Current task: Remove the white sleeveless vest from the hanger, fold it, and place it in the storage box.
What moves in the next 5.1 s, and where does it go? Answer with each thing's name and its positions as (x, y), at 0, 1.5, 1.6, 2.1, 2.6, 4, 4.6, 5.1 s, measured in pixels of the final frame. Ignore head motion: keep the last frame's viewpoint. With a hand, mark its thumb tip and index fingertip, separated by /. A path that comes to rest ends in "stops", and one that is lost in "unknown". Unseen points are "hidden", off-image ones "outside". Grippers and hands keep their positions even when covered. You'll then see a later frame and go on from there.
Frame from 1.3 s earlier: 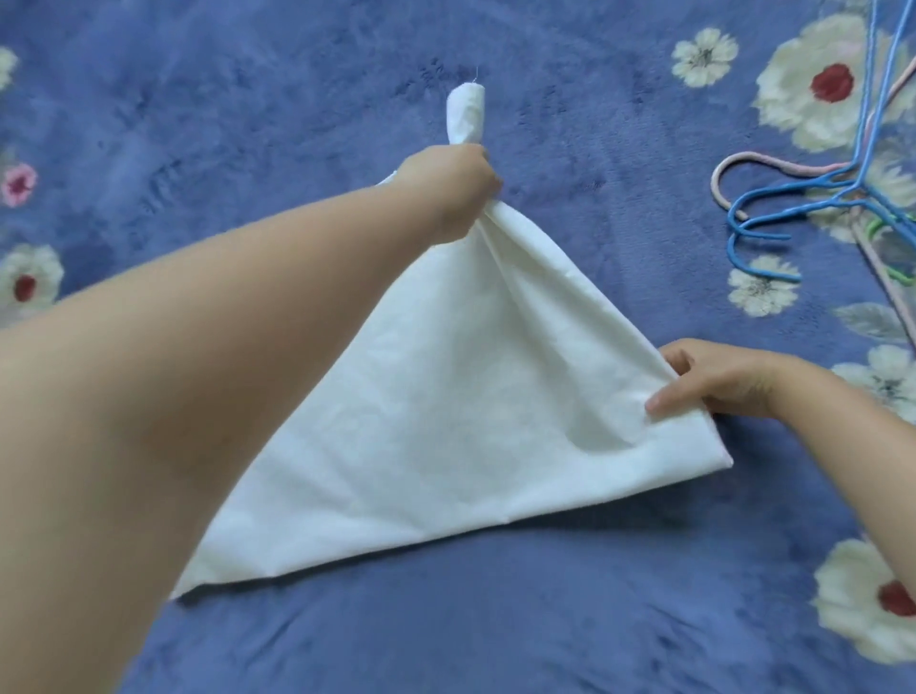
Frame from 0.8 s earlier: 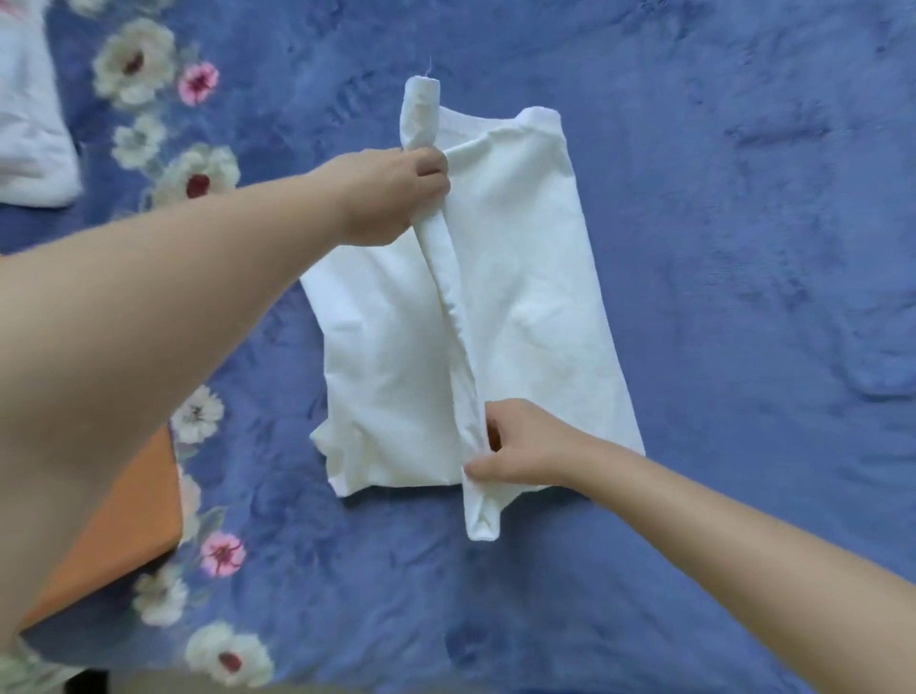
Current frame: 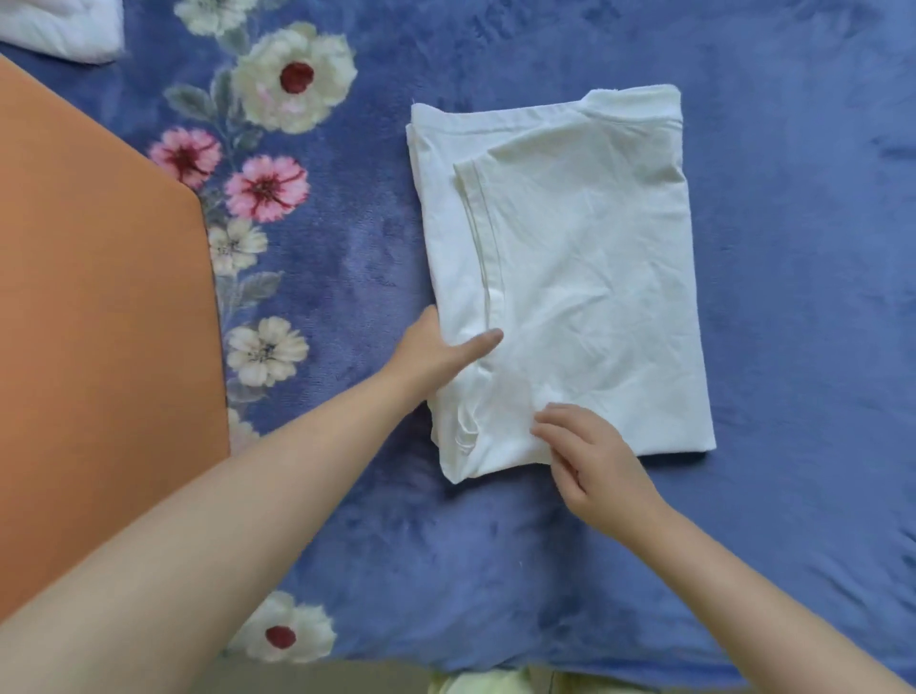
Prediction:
white garment: (565, 286) (559, 351) (565, 353) (572, 264) (561, 249) (603, 326) (362, 239) outside
left hand: (505, 332)/(465, 314) (453, 444)/(500, 453) (473, 458)/(492, 447) (476, 246)/(471, 246) (428, 219)/(430, 239) (472, 291)/(497, 295) (140, 218)/(194, 207) unknown
right hand: (557, 446)/(533, 426) (689, 426)/(623, 415) (681, 436)/(629, 431) (679, 255)/(677, 263) (701, 193)/(693, 224) (744, 379)/(666, 343) (538, 166)/(488, 193) outside

